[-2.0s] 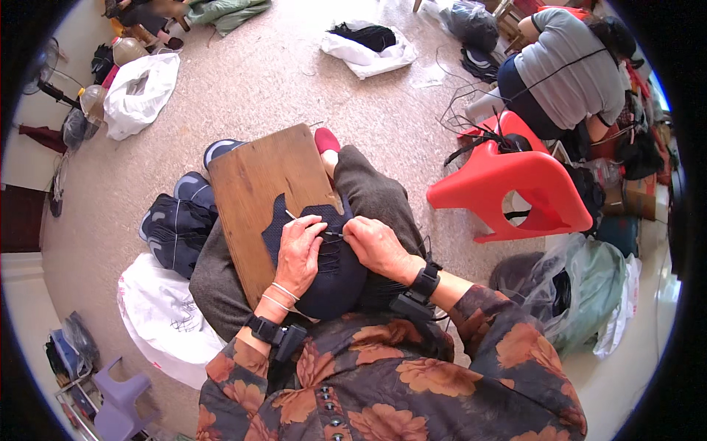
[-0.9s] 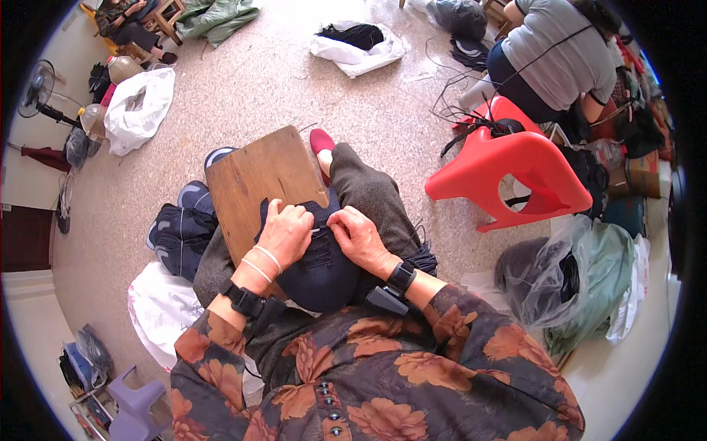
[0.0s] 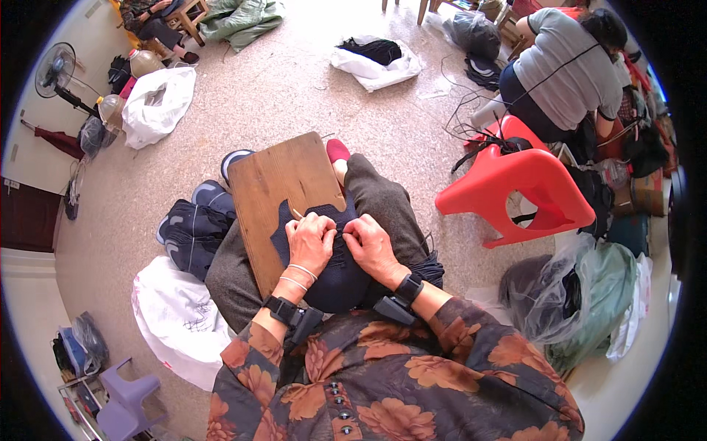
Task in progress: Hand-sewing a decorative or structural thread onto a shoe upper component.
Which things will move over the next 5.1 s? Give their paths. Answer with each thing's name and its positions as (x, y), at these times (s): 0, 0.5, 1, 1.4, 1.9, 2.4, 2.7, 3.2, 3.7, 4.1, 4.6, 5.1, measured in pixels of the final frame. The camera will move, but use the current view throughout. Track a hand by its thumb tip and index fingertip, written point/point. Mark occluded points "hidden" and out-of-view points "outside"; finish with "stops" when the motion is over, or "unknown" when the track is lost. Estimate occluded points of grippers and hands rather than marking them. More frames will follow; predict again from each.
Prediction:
dark cord with needle tip: (338, 234) (327, 237) (324, 239) (324, 240) (330, 239) (327, 238) (327, 238) (326, 241) (326, 244) (316, 249) (315, 250) (326, 249)
left hand: (334, 231)/(331, 229) (295, 228)/(297, 220) (307, 247)/(306, 242) (300, 243)/(303, 241) (323, 249)/(320, 242) (317, 241)/(315, 238) (317, 240)/(315, 236) (304, 248)/(302, 245) (310, 255)/(308, 255) stops
right hand: (347, 235)/(350, 233) (352, 231)/(353, 227) (354, 238)/(353, 234) (349, 241)/(350, 238) (348, 243)/(349, 239) (352, 248)/(350, 243) (354, 245)/(351, 241) (353, 241)/(350, 236) (353, 244)/(348, 238) (325, 260)/(324, 255) (328, 266)/(329, 262) (351, 262)/(350, 256)

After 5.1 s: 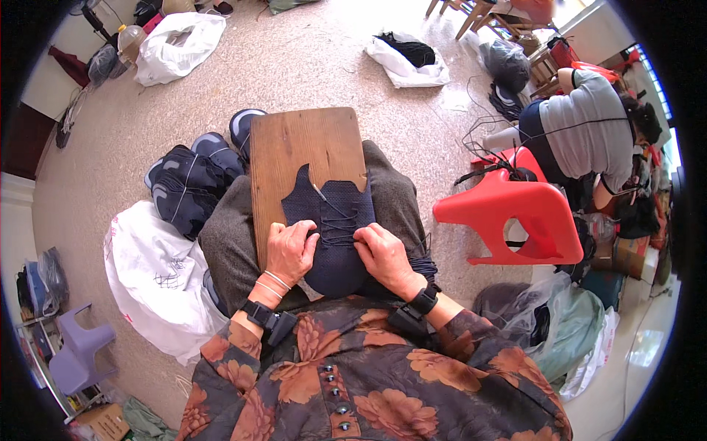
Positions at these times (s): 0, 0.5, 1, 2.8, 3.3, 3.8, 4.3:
left hand: (316, 234)/(314, 228) (332, 250)/(314, 239) (331, 248)/(315, 236) (322, 225)/(321, 222) (326, 227)/(324, 224) (328, 230)/(322, 225) (322, 228)/(312, 223)
right hand: (359, 244)/(359, 238) (353, 245)/(356, 242) (351, 247)/(354, 243) (363, 227)/(362, 222) (353, 228)/(351, 221) (360, 231)/(358, 224) (359, 216)/(359, 211)

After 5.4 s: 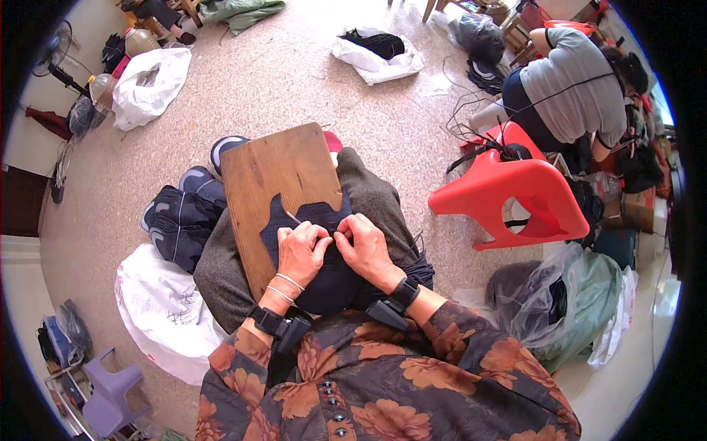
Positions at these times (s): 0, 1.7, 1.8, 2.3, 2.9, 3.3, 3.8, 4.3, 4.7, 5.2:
left hand: (331, 238)/(324, 240) (329, 232)/(325, 229) (329, 231)/(324, 229) (326, 228)/(321, 227) (321, 227)/(322, 225) (326, 229)/(327, 223) (326, 230)/(323, 225) stops

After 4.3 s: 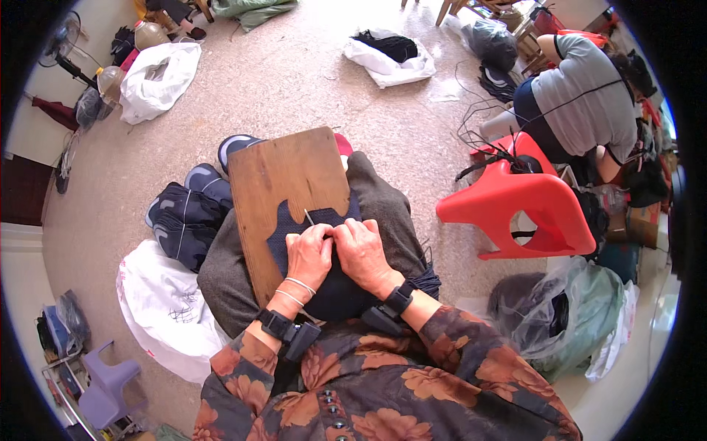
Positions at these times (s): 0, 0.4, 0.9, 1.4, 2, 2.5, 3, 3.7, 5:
left hand: (333, 236)/(330, 233) (329, 236)/(328, 235) (332, 237)/(330, 235) (331, 237)/(329, 235) (330, 236)/(329, 232) (331, 238)/(330, 234) (328, 239)/(326, 235) (312, 233)/(311, 231) (323, 225)/(319, 223)
right hand: (337, 239)/(338, 237) (344, 241)/(349, 239) (346, 237)/(347, 236) (346, 238)/(349, 237) (340, 244)/(348, 242) (347, 238)/(346, 232) (343, 236)/(347, 234) (351, 243)/(348, 232) (352, 237)/(345, 225)

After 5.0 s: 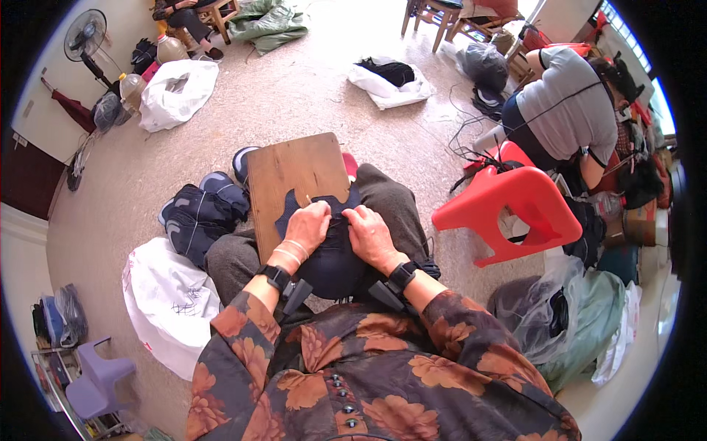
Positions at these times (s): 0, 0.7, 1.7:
dark cord with needle tip: (336, 223) (327, 225) (314, 236)
left hand: (327, 215)/(323, 212) (316, 206)/(313, 210) (297, 229)/(298, 233)
right hand: (352, 225)/(346, 213) (350, 226)/(344, 218) (337, 236)/(330, 229)

